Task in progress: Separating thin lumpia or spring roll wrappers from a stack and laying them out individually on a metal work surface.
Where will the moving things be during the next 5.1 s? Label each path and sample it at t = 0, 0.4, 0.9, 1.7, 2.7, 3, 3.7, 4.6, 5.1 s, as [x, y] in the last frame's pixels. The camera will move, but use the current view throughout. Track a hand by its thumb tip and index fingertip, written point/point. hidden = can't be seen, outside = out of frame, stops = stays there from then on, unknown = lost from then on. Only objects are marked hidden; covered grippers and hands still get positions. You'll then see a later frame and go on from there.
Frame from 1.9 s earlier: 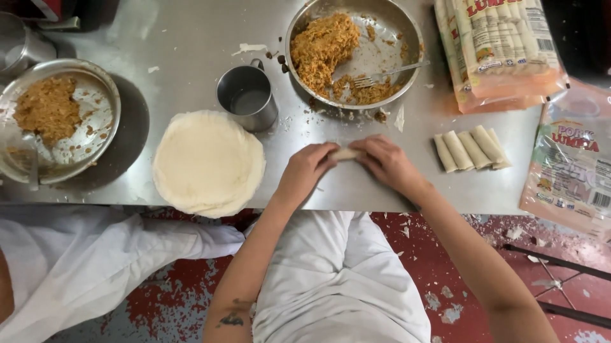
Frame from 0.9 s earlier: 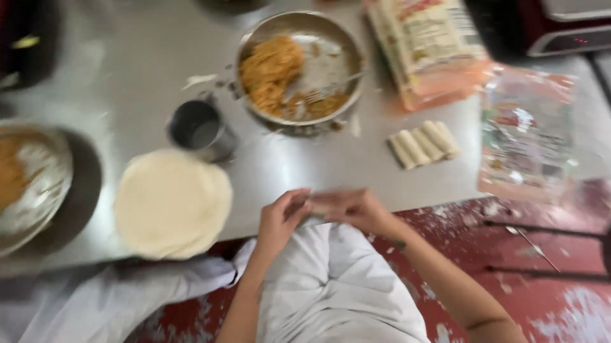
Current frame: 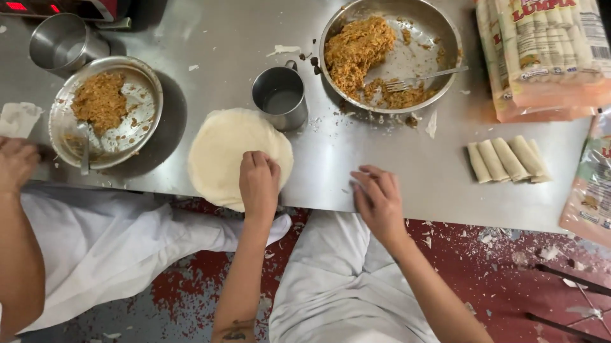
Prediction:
thin bunch of round wrappers: [240, 158] [235, 157] [327, 187] [327, 190] [342, 181] [343, 188] [375, 213] [247, 161] [247, 161]
thin lumpia wrapper: hidden hidden hidden hidden hidden hidden [341, 202] [366, 168] [370, 173]
left hand: [270, 164]/[265, 164] [262, 160]/[261, 161] [363, 216]/[354, 205] [340, 190]/[343, 183] [345, 183]/[346, 187] [367, 191]/[351, 187] [311, 187]/[312, 182] [370, 196]/[374, 174] [385, 199]/[388, 193]
right hand: [357, 185]/[354, 175] [358, 197]/[351, 186] [376, 202]/[369, 195] [365, 206]/[373, 178] [381, 202]/[387, 188] [374, 199]/[387, 181] [407, 195]/[416, 183] [386, 205]/[396, 182] [390, 206]/[411, 175]

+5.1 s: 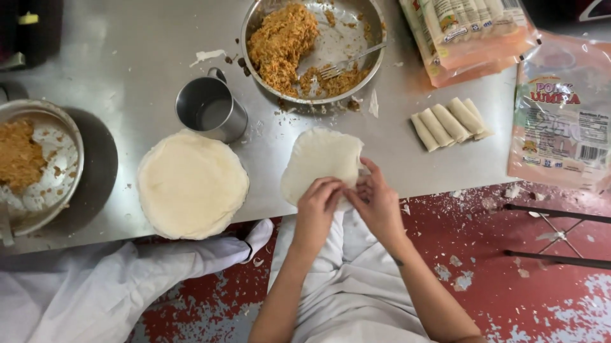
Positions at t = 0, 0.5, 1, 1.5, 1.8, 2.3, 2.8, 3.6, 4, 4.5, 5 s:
thin lumpia wrapper: [322, 167] [324, 181] [334, 181] [344, 189] [345, 187] [183, 244] [290, 257] [318, 175] [321, 182] stops
left hand: [341, 190]/[342, 184] [331, 189]/[331, 174] [336, 182]/[337, 158] [325, 166]/[321, 164] [325, 171]/[320, 174] [95, 236]/[102, 231] [237, 260]/[242, 245] [354, 201]/[356, 186] [349, 224]/[332, 189] [326, 207]/[292, 177] [313, 157]/[309, 135]
right hand: [348, 194]/[362, 159] [356, 191]/[357, 170] [355, 178]/[358, 162] [369, 170]/[375, 163] [366, 170]/[372, 165] [336, 162]/[337, 164] [299, 238]/[284, 185] [211, 127]/[216, 110] [181, 123]/[213, 120] [306, 173]/[290, 153] [363, 46]/[356, 52]

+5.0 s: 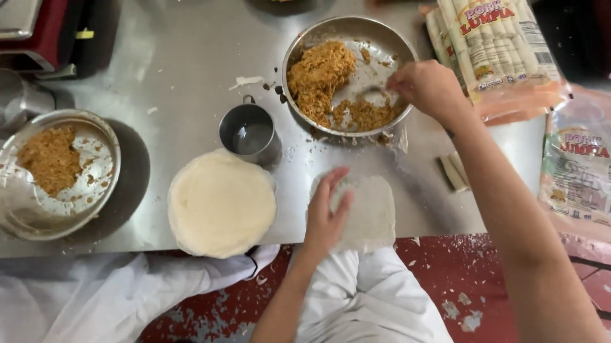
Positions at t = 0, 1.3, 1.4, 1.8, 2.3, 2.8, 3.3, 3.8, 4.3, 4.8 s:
thin lumpia wrapper: [354, 212] [354, 212] [354, 212] [352, 217] [352, 208] [354, 205] [352, 207] [347, 203] [348, 197] [348, 184]
metal fork: [387, 91] [378, 222] [384, 223] [401, 150] [366, 104] stops
left hand: [349, 189]/[345, 167] [330, 243]/[332, 216] [336, 248]/[334, 217] [349, 241]/[348, 231] [364, 233]/[360, 208] [335, 217]/[340, 210] [335, 221]/[307, 211] [361, 226]/[354, 214] [342, 207]/[344, 200] [337, 182]/[340, 177]
right hand: [398, 85]/[390, 89] [393, 222]/[388, 216] [387, 219]/[384, 214] [415, 163]/[409, 157] [364, 229]/[362, 204] [377, 207]/[374, 205] [375, 209]/[390, 202] [360, 213]/[362, 212] [361, 205]/[359, 200] [356, 180]/[355, 177]

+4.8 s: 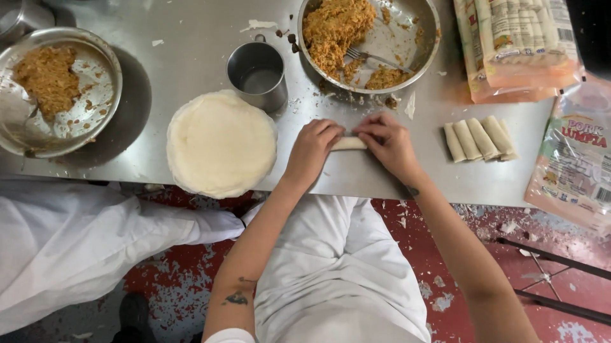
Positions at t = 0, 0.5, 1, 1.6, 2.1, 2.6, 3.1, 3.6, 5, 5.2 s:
thin lumpia wrapper: [349, 143] [349, 133] [354, 170] [499, 130] [493, 135] stops
thin lumpia wrapper: hidden hidden hidden hidden [266, 146] [357, 200] [358, 162] [357, 168] stops
metal fork: [377, 59] [377, 59] [377, 59] [377, 59] [377, 59] [377, 59] [377, 59] [377, 59] [409, 70] [401, 79]
left hand: [339, 139]/[343, 135] [345, 137]/[345, 129] [344, 172]/[344, 156] [262, 163]/[259, 152] [280, 163]/[282, 163] [340, 183]/[344, 148] [368, 206]/[363, 161] [330, 159]/[314, 136] [357, 113]/[361, 95] [356, 112]/[360, 93]
right hand: [359, 138]/[358, 135] [351, 137]/[351, 129] [355, 172]/[359, 149] [497, 136]/[553, 111] [330, 171]/[329, 165] [387, 192]/[400, 182] [381, 136]/[379, 115] [223, 102]/[262, 109] [420, 77]/[412, 73] [407, 87]/[396, 78]

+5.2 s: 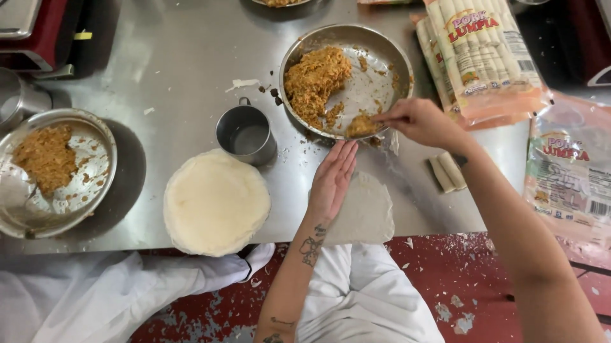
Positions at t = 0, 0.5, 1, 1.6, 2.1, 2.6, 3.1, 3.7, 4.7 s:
thin lumpia wrapper: [355, 208] [355, 208] [355, 208] [356, 202] [350, 205] [348, 207] [344, 205] [339, 192] [354, 223]
metal fork: [381, 121] [397, 181] [373, 208] [365, 126] [379, 115] stops
left hand: [342, 159]/[343, 138] [342, 222]/[312, 182] [340, 249]/[330, 215] [352, 209]/[349, 188] [332, 220]/[335, 216] [325, 212]/[299, 199] [352, 226]/[347, 213] [339, 204]/[340, 194] [342, 234]/[345, 222]
right hand: [388, 126]/[376, 120] [396, 200]/[392, 187] [378, 218]/[377, 214] [374, 157]/[366, 150] [375, 218]/[364, 214] [366, 209]/[383, 201] [355, 216]/[352, 207] [347, 205]/[344, 194] [362, 230]/[355, 218]

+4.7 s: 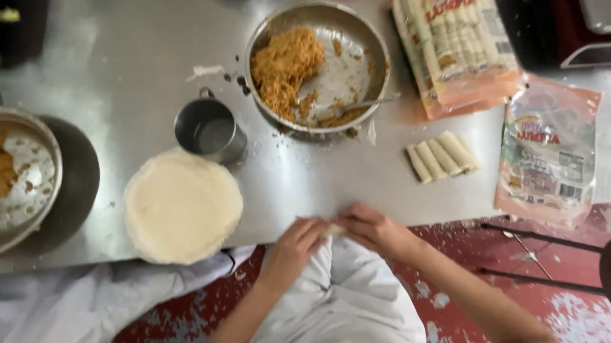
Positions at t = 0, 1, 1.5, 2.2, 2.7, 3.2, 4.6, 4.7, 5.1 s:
thin bunch of round wrappers: [182, 206] [182, 206] [184, 203] [188, 203] [281, 206] [291, 202] [300, 216] [310, 218] [345, 211]
thin lumpia wrapper: [334, 229] [537, 168] [537, 168] [537, 168] [537, 168] [537, 168] hidden hidden hidden
thin lumpia wrapper: hidden hidden hidden hidden hidden hidden [307, 214] [298, 223] [265, 248]
left hand: [323, 237]/[326, 224] [221, 221]/[224, 218] [221, 211]/[220, 214] [220, 225]/[223, 220] [314, 220]/[314, 215] [330, 232]/[328, 223] [314, 207]/[306, 200] [307, 204]/[298, 198] [219, 233]/[216, 234]
right hand: [344, 232]/[336, 220] [362, 232]/[345, 211] unknown

